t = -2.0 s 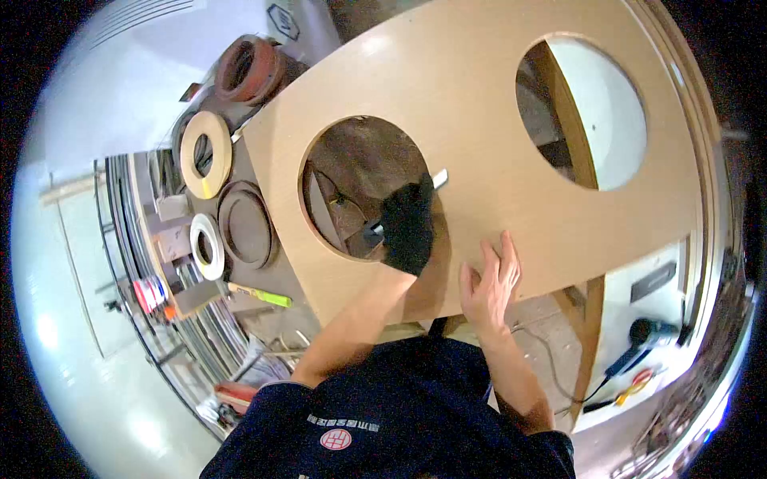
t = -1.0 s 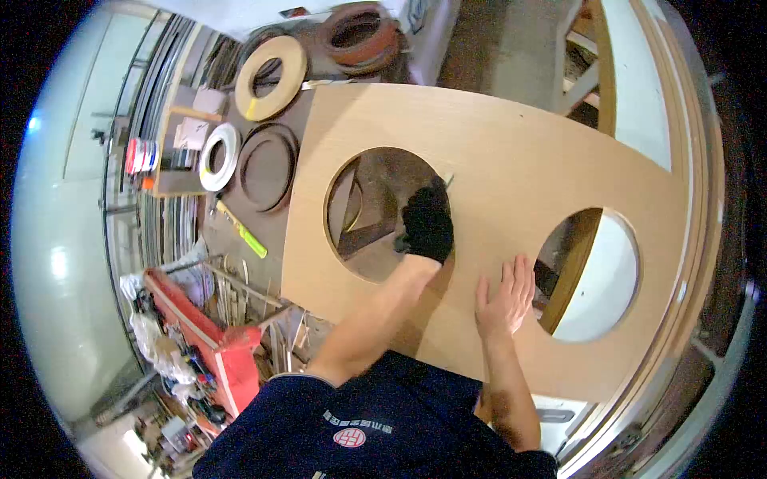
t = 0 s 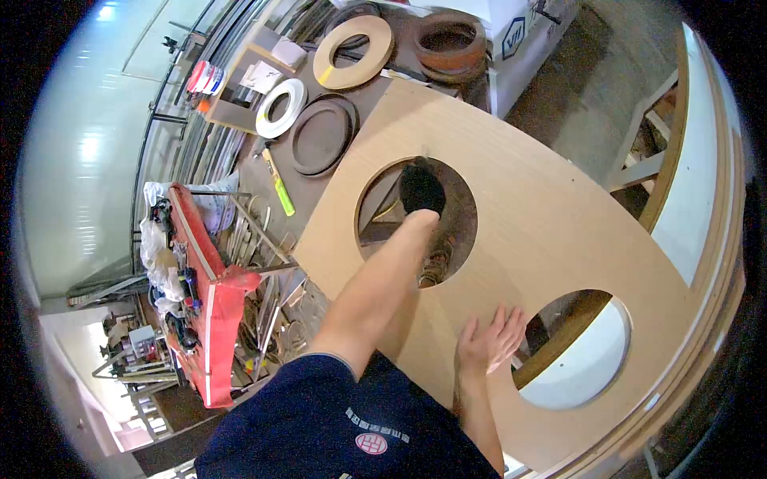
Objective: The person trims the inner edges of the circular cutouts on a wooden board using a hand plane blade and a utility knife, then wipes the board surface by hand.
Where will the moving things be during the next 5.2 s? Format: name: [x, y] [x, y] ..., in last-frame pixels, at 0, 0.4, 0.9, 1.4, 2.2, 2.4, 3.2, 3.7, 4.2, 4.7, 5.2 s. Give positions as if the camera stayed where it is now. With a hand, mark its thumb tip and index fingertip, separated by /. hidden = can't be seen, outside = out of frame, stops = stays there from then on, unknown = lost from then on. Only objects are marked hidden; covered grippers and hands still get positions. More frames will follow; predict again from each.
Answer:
black utility knife: [423, 180] [421, 177] [384, 188] [358, 213] [386, 249] [390, 208] [376, 193] [368, 201] [361, 219] [361, 227] [368, 249]
left hand: [429, 177]/[421, 162] [418, 175]/[411, 163] [391, 183]/[383, 177] [359, 197]/[354, 195] [337, 233]/[340, 220] [316, 208]/[313, 196] [330, 216]/[324, 199] stops
right hand: [478, 318]/[506, 304] [476, 319]/[505, 306] [477, 320]/[505, 306] [476, 321]/[504, 308] [384, 246]/[396, 233] [388, 199]/[397, 193] [370, 202]/[375, 197] [364, 212]/[368, 205] [362, 228]/[362, 221] [364, 235]/[362, 229] [373, 253]/[371, 247]

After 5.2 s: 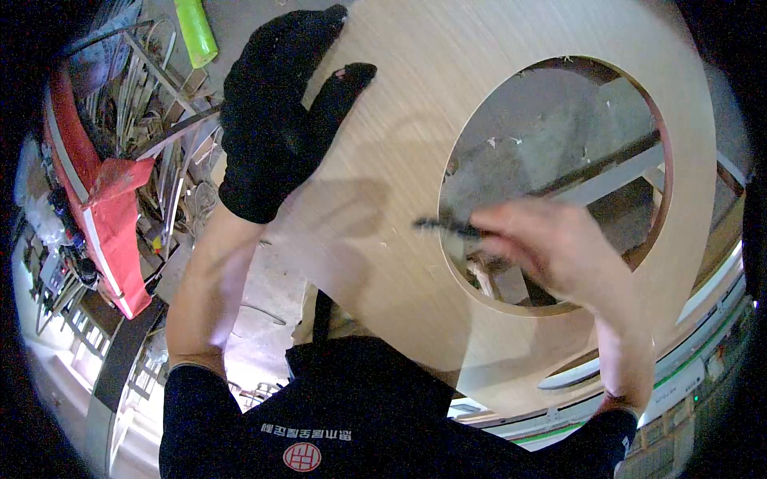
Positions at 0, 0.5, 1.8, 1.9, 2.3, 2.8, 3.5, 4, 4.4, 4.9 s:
black utility knife: [467, 230] [530, 297] [578, 304] [582, 315] [604, 268] [630, 139] [638, 178] [632, 174] [641, 221] [584, 265]
left hand: [343, 86]/[329, 30] [370, 131]/[355, 44] [642, 222]/[642, 219] [648, 166]/[642, 172] [622, 228]/[621, 219] [650, 130]/[655, 96] [640, 201]/[655, 180] [627, 198]/[652, 183] [631, 237]/[665, 232] [586, 287]/[608, 285]
right hand: [489, 255]/[478, 230] [536, 307]/[534, 279] [584, 305]/[589, 289] [589, 311]/[593, 296] [597, 303]/[624, 273] [688, 246]/[703, 241] stops

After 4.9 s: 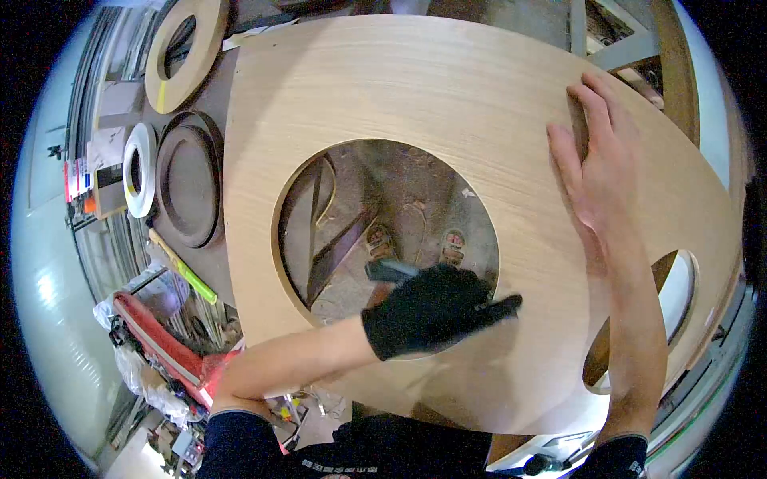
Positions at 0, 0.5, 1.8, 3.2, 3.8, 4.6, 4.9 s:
black utility knife: [437, 286] [438, 254] [433, 216] [395, 306] [459, 304] [351, 330] [384, 323]
left hand: [470, 298]/[508, 273] [463, 273]/[491, 244] [449, 209]/[473, 170] [424, 367]/[406, 336] [462, 344]/[486, 338] [375, 347]/[392, 338] [381, 343]/[406, 360]
right hand: [561, 126]/[579, 88] [560, 124]/[579, 88] [564, 310]/[603, 277] [562, 306]/[602, 283] [574, 308]/[610, 285] [552, 324]/[600, 292] [551, 314]/[597, 282]

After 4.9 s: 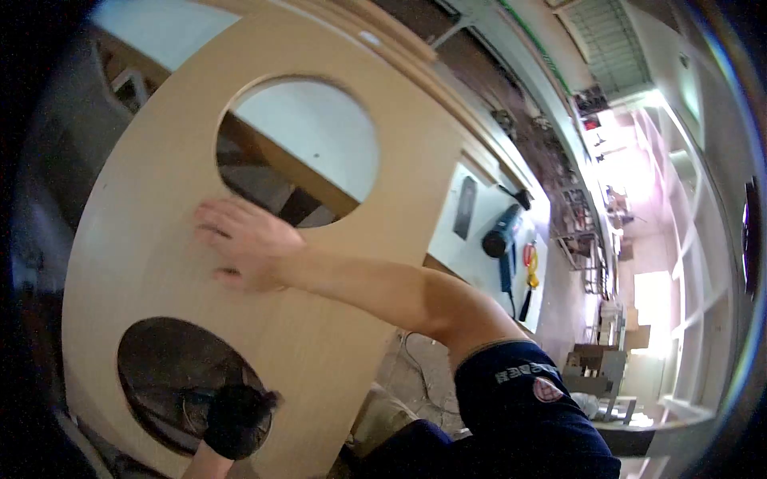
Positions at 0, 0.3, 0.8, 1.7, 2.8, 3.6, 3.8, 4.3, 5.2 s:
black utility knife: [235, 401] [219, 354] [235, 376] [269, 478] [311, 441] outside outside outside [262, 478]
left hand: [259, 407]/[275, 393] [250, 352]/[252, 343] [282, 392]/[264, 368] [259, 465]/[234, 454] [307, 424]/[275, 407] [223, 475]/[197, 454] [198, 473]/[172, 447] [219, 461]/[201, 450] [262, 459]/[240, 450]
right hand: [219, 276]/[204, 228] [229, 257]/[206, 219] [229, 249]/[203, 221] [226, 255]/[197, 224] [221, 266]/[193, 231] [216, 267]/[194, 230] [219, 260]/[194, 230] [218, 268]/[194, 231] [219, 267]/[197, 232]

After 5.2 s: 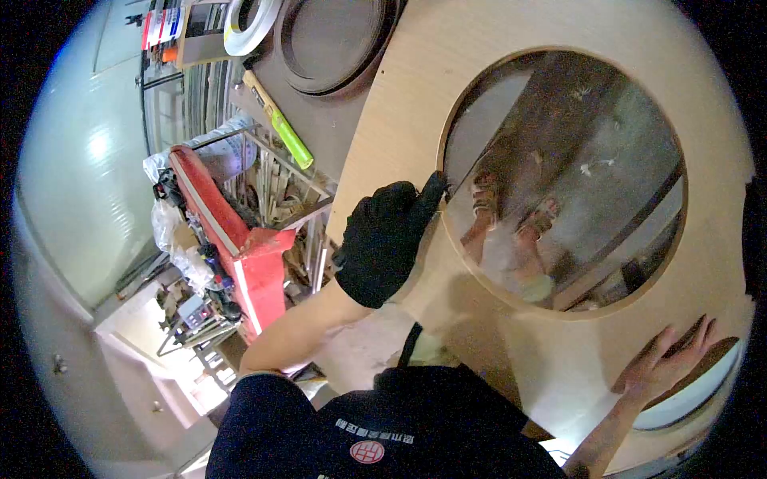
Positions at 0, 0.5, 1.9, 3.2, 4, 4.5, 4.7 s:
black utility knife: [394, 224] [513, 247] [600, 113] [485, 127] [486, 178] [457, 183] [456, 179]
left hand: [429, 237]/[446, 204] [512, 222]/[513, 189] [375, 179]/[347, 145] stops
right hand: [678, 324]/[710, 313] [478, 309]/[530, 225] [601, 86]/[632, 70] [490, 132]/[476, 91] [493, 172]/[472, 139] [455, 199]/[426, 169] [462, 189]/[432, 156]

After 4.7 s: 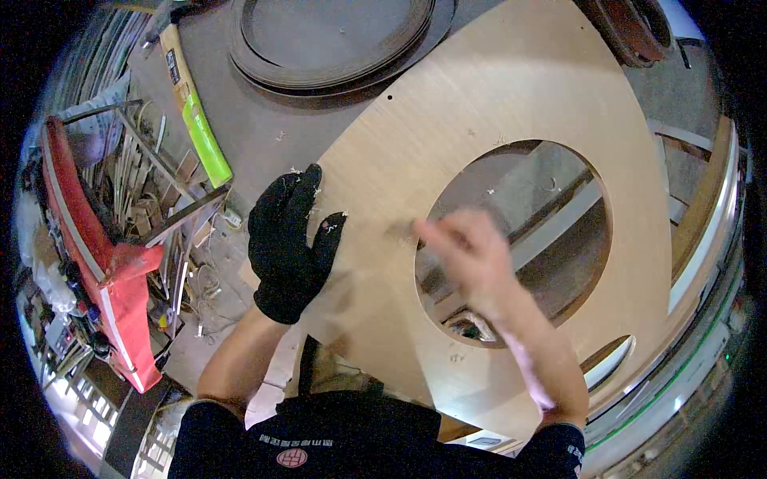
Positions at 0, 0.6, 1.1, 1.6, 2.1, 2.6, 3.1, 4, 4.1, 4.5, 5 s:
black utility knife: [446, 242] [461, 269] [466, 265] [560, 338] [633, 366] [633, 416] [566, 422] [396, 464] [392, 458] [395, 455] hidden
left hand: [327, 217]/[312, 172] [326, 216]/[313, 174] [332, 215]/[319, 174] [433, 374]/[457, 331] [460, 231]/[473, 150] [542, 380]/[540, 353] [465, 392]/[474, 369] [414, 407]/[428, 377] [388, 386]/[405, 360] [346, 381]/[350, 357] [240, 238]/[235, 216]
right hand: [443, 250]/[426, 215] [451, 289]/[423, 271] [456, 287]/[433, 267] [552, 358]/[562, 336] [647, 363]/[657, 343] [645, 414]/[658, 393] [584, 417]/[591, 403] [415, 469]/[414, 467] [413, 465]/[417, 468] [429, 463]/[429, 468] [544, 415]/[553, 405]

